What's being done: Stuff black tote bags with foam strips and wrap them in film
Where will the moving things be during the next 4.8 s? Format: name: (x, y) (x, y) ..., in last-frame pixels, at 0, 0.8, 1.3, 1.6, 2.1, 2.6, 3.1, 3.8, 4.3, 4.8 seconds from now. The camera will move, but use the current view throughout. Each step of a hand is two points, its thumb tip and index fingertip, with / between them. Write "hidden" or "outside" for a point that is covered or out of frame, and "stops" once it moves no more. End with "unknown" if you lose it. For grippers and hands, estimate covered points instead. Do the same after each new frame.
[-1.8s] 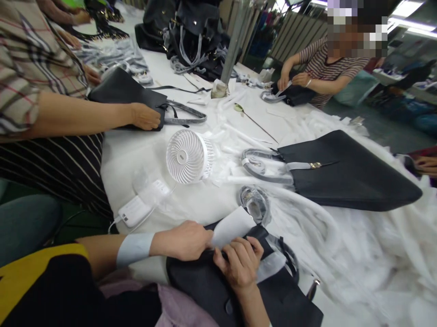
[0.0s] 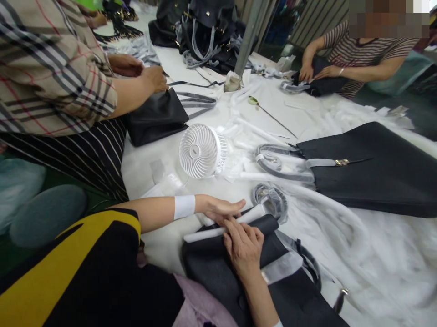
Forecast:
black tote bag: (256, 291) (251, 285) (251, 283) (253, 279) (249, 278) (242, 287) (234, 275) (229, 274) (230, 276) (239, 288)
white foam strip: (222, 228) (214, 229) (218, 231) (216, 228) (210, 230) (219, 226) (224, 223) stops
clear plastic film strip: (167, 182) (167, 182) (167, 182) (167, 182) (167, 182) (167, 182) (167, 182) outside hidden outside
left hand: (246, 201)/(244, 224) (195, 255)/(198, 236) (200, 248)/(196, 251) (197, 241)/(197, 241) (191, 245)/(197, 242) (208, 263)/(224, 247) (209, 261)/(221, 245) (208, 261)/(224, 247) (208, 262)/(221, 246) (212, 267)/(226, 248)
right hand: (226, 229)/(224, 221) (225, 226)/(222, 221) (225, 228)/(222, 221) (220, 227)/(218, 218) (213, 229)/(211, 221) (230, 235)/(227, 214) outside outside outside outside

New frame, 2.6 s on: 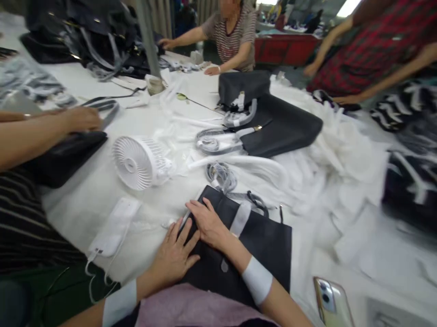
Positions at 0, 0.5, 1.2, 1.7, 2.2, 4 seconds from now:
clear plastic film strip: (140, 223) (140, 223) outside outside (313, 317) (215, 252)
left hand: (194, 253)/(200, 231) (193, 251)/(198, 231) (192, 251)/(199, 231) (193, 252)/(197, 231) (197, 254)/(201, 230) (206, 241)/(205, 252)
right hand: (198, 218)/(187, 203) (261, 307)/(260, 283) outside outside (303, 306)/(295, 301) (241, 251)/(238, 236)

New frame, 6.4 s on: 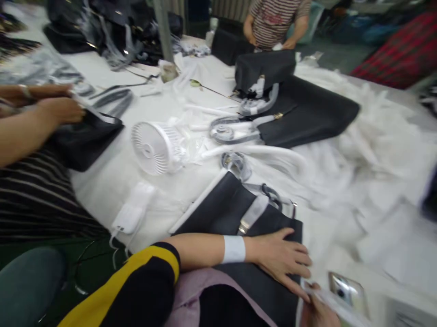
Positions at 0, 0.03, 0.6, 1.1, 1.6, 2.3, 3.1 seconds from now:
clear plastic film strip: (321, 295) (320, 296) outside outside (260, 262) (235, 246) (232, 245)
left hand: (303, 300)/(303, 280) (304, 301)/(304, 280) (292, 300)/(312, 277) (235, 277)/(250, 256) (229, 259)/(236, 258) (218, 227)/(218, 240) (175, 210)/(173, 211)
right hand: (310, 283)/(305, 283) (312, 289)/(310, 285) outside/(362, 324) (292, 295)/(301, 326) (232, 239)/(236, 260) (229, 244)/(227, 241) (219, 237)/(218, 225)

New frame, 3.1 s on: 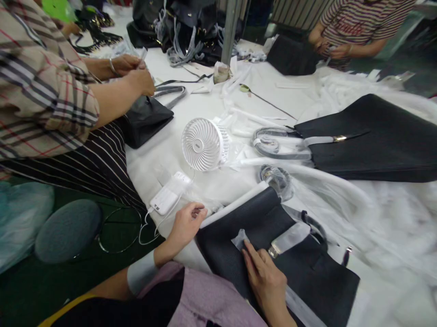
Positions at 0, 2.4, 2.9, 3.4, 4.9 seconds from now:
black tote bag: (270, 263) (269, 265) (265, 266) (263, 266) (258, 264)
clear plastic film strip: (263, 268) (272, 284) (274, 285) (271, 283) (256, 270)
left hand: (208, 210)/(205, 210) (262, 280)/(291, 275) (262, 278)/(293, 273) (264, 285)/(293, 276) outside

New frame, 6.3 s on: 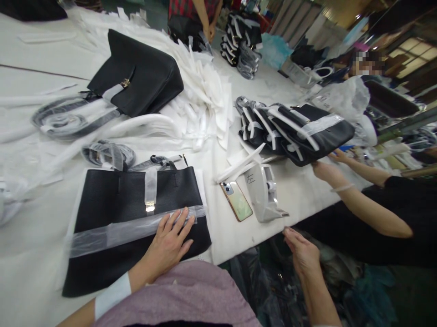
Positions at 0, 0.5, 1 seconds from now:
black tote bag: (140, 225) (141, 224) (150, 216)
right hand: (284, 230)/(285, 231) (281, 246)/(282, 252) (191, 211)/(198, 219)

